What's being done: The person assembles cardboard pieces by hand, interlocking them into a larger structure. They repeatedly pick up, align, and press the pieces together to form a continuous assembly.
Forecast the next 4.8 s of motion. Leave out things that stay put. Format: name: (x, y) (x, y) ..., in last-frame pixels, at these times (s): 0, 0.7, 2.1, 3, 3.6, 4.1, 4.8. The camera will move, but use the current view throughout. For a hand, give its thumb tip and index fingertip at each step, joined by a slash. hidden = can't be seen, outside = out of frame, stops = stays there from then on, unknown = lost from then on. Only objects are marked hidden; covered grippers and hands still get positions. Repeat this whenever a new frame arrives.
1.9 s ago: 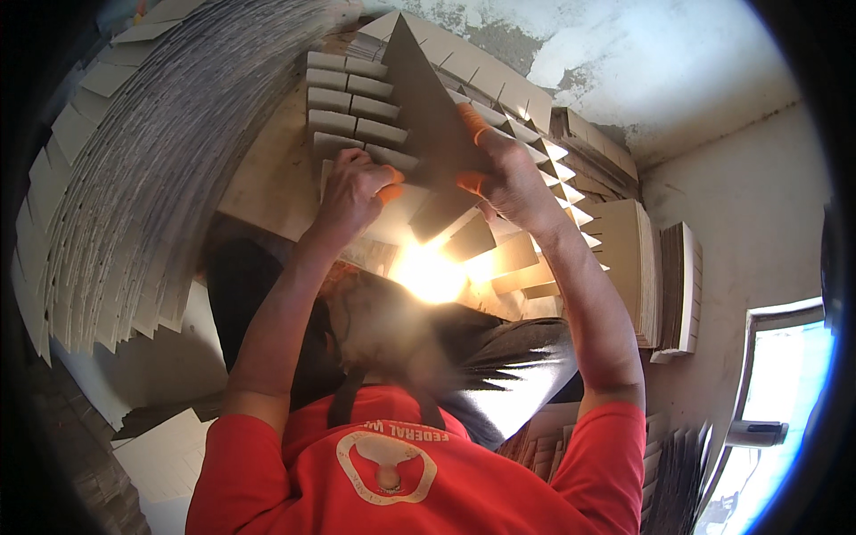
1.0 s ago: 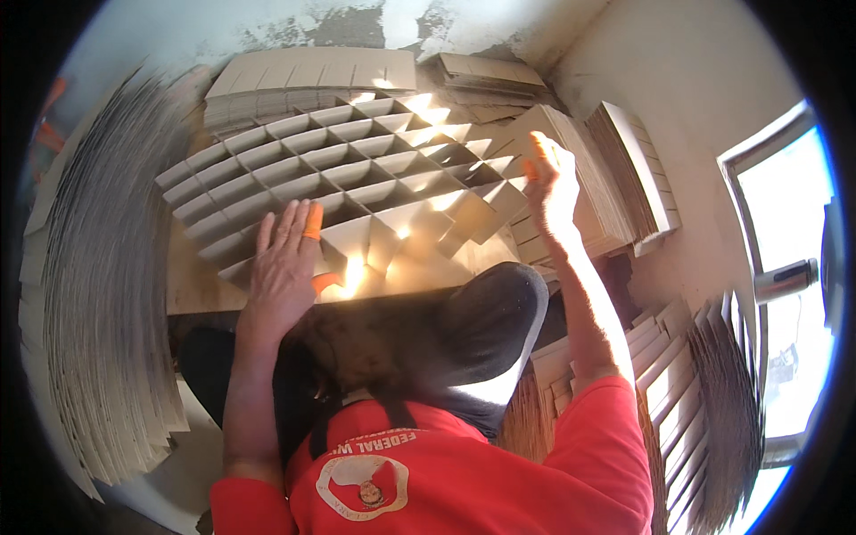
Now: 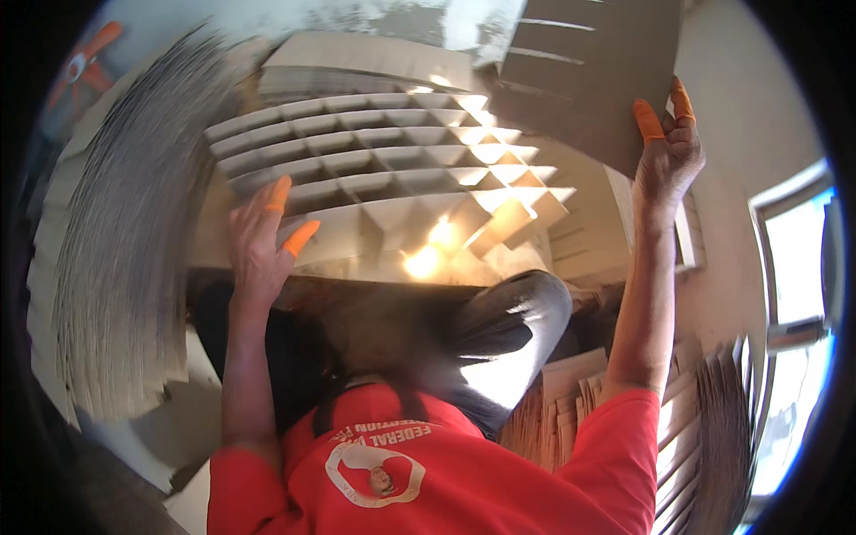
cardboard divider grid: (388, 171) (354, 213) (358, 219) (353, 225) (308, 207) stops
short slotted cardboard sheet: (588, 67) (319, 110) (309, 120) (301, 124) (314, 124) (306, 130) (305, 138)
left hand: (312, 224)/(288, 178) (292, 230)/(288, 220) (295, 227)/(291, 219) (297, 227)/(296, 212) (235, 155)/(226, 143) stops
right hand: (636, 102)/(662, 77) (363, 98)/(356, 46) (345, 100)/(331, 57) (337, 116)/(329, 87) (365, 129)/(355, 81) (366, 131)/(347, 81) (353, 137)/(330, 105)

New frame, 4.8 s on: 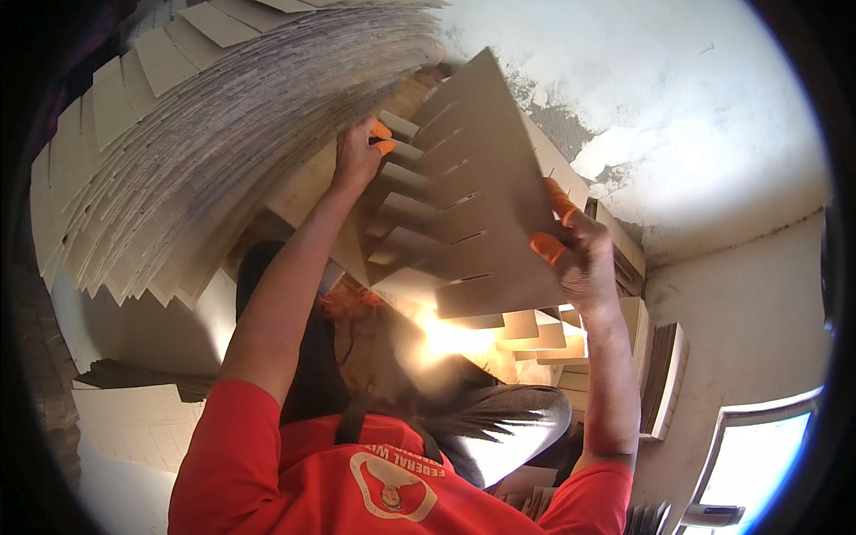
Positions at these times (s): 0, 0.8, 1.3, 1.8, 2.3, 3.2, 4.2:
cardboard divider grid: (415, 241) (485, 238) (485, 237) (489, 234) (515, 277) (673, 387) outside
short slotted cardboard sheet: (484, 198) (450, 184) (433, 188) hidden hidden hidden hidden
left hand: (389, 144)/(386, 132) (414, 281)/(416, 257) (415, 277)/(416, 259) (421, 292)/(438, 235) (428, 203)/(456, 173) (569, 330)/(583, 310) (565, 423)/(609, 424)
right hand: (536, 239)/(537, 202) (478, 252)/(472, 190) (455, 275)/(453, 264) (526, 199)/(548, 183) (485, 271)/(490, 256) (608, 377)/(609, 346) outside

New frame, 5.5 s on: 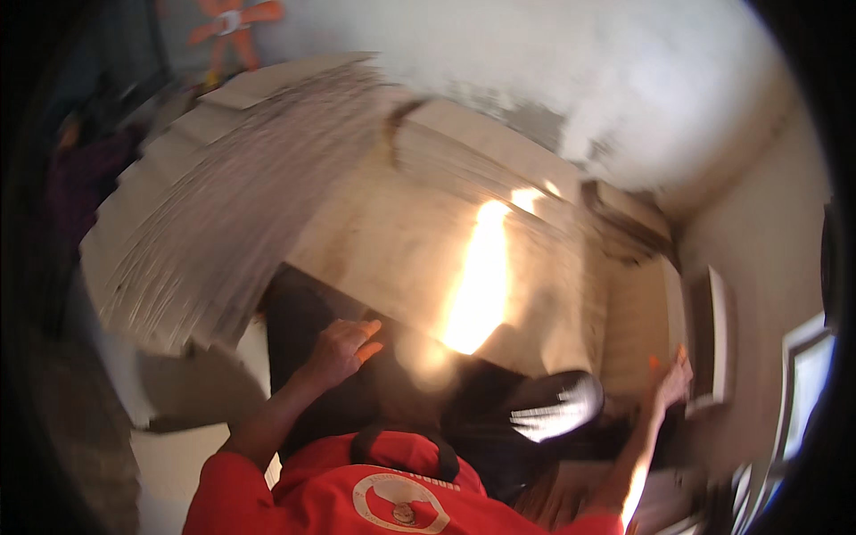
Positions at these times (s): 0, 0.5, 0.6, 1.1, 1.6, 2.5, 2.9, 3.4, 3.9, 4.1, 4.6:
short slotted cardboard sheet: (642, 328) (659, 312) (687, 278) (505, 188) (615, 210) (611, 206) (617, 202) (627, 205) (612, 216) stops
long slotted cardboard strip: (488, 144) (488, 144) (488, 144) (488, 144) (474, 151) (471, 158) (472, 175) (501, 202) (533, 218) stops
left hand: (378, 349)/(377, 328) (378, 338)/(375, 319) (392, 323)/(390, 302) (477, 187)/(479, 190) (515, 185)/(520, 164) (510, 179)/(517, 170) (514, 200)/(521, 186) (536, 244)/(546, 231) (543, 199)/(542, 171) (523, 183)/(525, 174) (525, 174)/(529, 173)
right hand: (658, 359)/(679, 345) (684, 351)/(696, 345) (690, 337)/(700, 334) (548, 229)/(549, 225) (614, 236)/(615, 241) (609, 229)/(609, 235) (605, 228)/(605, 232) (605, 235)/(605, 239) (594, 243)/(596, 244) (592, 240)/(592, 242) (597, 236)/(596, 238)

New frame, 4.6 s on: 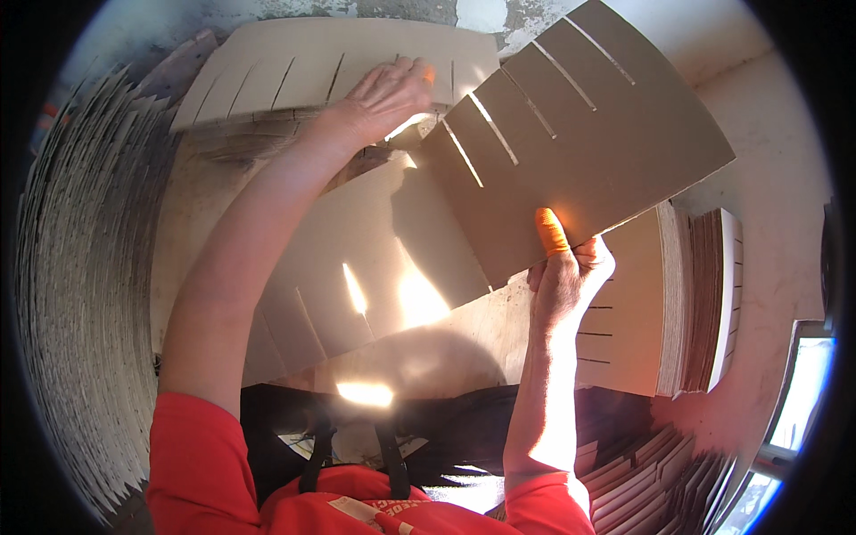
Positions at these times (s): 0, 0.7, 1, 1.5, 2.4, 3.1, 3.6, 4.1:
short slotted cardboard sheet: (572, 147) (579, 143) (580, 140) (578, 133) (554, 139) (573, 136) (560, 141) (557, 139)
long slotted cardboard strip: (334, 70) (323, 115) (318, 125) (316, 193) (373, 268) (373, 268) (373, 268) hidden
long slotted cardboard strip: hidden (268, 46) (268, 46) (268, 46) (333, 65) (318, 111) (327, 209) (379, 253)
long slotted cardboard strip: hidden hidden hidden hidden hidden (313, 36) (313, 36) (335, 63)
left hand: (400, 89)/(407, 85) (379, 119)/(386, 105) (382, 131)/(392, 113) (404, 194)/(414, 174) (400, 98)/(397, 94) (412, 121)/(417, 115) (434, 237)/(437, 226) (405, 93)/(405, 78)
right hand: (548, 211)/(547, 213) (545, 213)/(542, 216) (541, 211)/(539, 217) (527, 214)/(527, 221) (511, 216)/(509, 221) (525, 216)/(522, 219) (539, 221)/(539, 230) (551, 227)/(540, 227)

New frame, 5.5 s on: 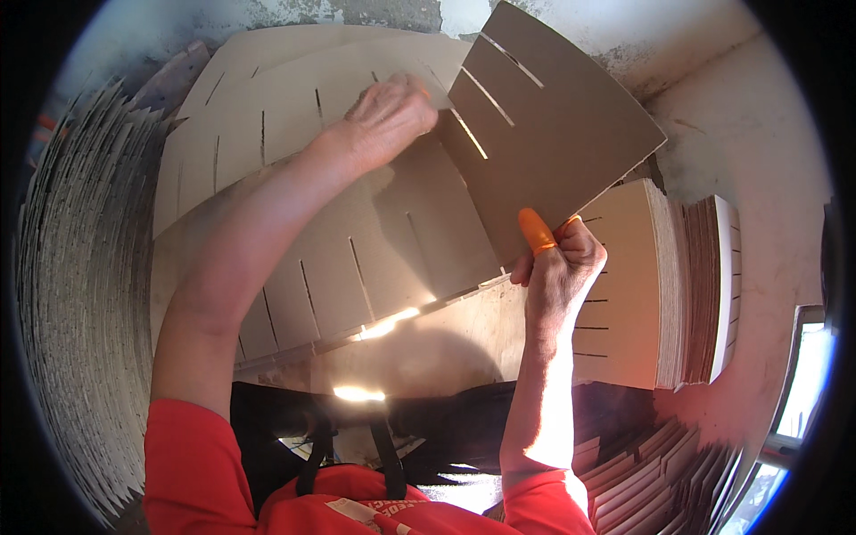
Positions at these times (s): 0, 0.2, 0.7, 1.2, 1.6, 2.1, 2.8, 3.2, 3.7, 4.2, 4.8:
short slotted cardboard sheet: (551, 131) (556, 134) (556, 146) (554, 141) (558, 146) (553, 140) (563, 141) (575, 148) stops
long slotted cardboard strip: (308, 118) (315, 148) (329, 184) (377, 238) (377, 238) (377, 238) (377, 238) (377, 238) hidden hidden hidden
long slotted cardboard strip: (288, 47) (288, 47) (288, 47) (323, 70) (328, 71) (326, 93) (333, 143) (351, 169) (371, 197) (383, 236) (383, 221)
left hand: (389, 114)/(398, 112) (416, 155)/(426, 146) (432, 206)/(440, 191) (415, 117)/(408, 72) (387, 81)/(392, 71) (398, 93)/(405, 94) (443, 140)/(446, 133) (454, 184)/(455, 178) (455, 224)/(458, 209) (509, 132)/(505, 113) (504, 129)/(512, 120)
right hand: (531, 215)/(526, 228) (522, 211)/(523, 230) (545, 212)/(546, 226) (550, 214)/(552, 231) (550, 215)/(552, 230) (541, 219)/(545, 237) (550, 212)/(556, 203) (570, 214)/(576, 211) stops

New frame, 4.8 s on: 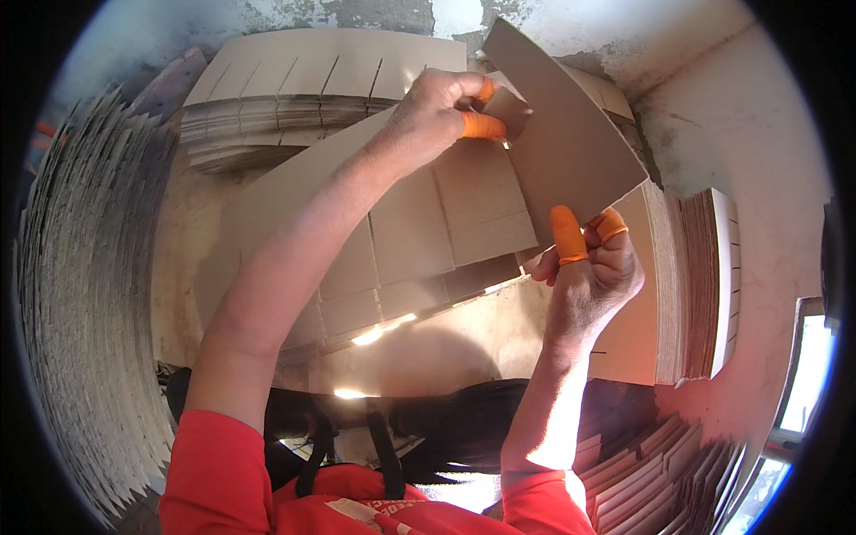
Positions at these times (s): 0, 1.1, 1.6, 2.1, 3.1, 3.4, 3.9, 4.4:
short slotted cardboard sheet: (564, 140) (571, 144) (573, 136) (575, 136) (548, 132) (546, 133) (555, 145) (545, 153)
long slotted cardboard strip: (374, 221) (386, 248) (395, 241) (394, 243) (383, 252) (379, 246) (379, 292) (338, 350)
long slotted cardboard strip: (325, 64) (325, 64) (321, 67) (320, 73) (270, 71) (269, 63) (317, 173) (171, 304)
left hand: (495, 127)/(502, 118) (466, 132)/(443, 75) (381, 109)/(377, 92) (385, 88)/(388, 80) (405, 42)/(431, 32) (424, 49)/(425, 41) (442, 137)/(454, 125) (394, 183)/(427, 148)
right hand: (560, 210)/(565, 211) (570, 217)/(574, 216) (575, 214)/(582, 219) (565, 211)/(576, 208) (547, 221)/(557, 198) (542, 221)/(554, 194) (541, 219)/(547, 208) (515, 259)/(525, 258)

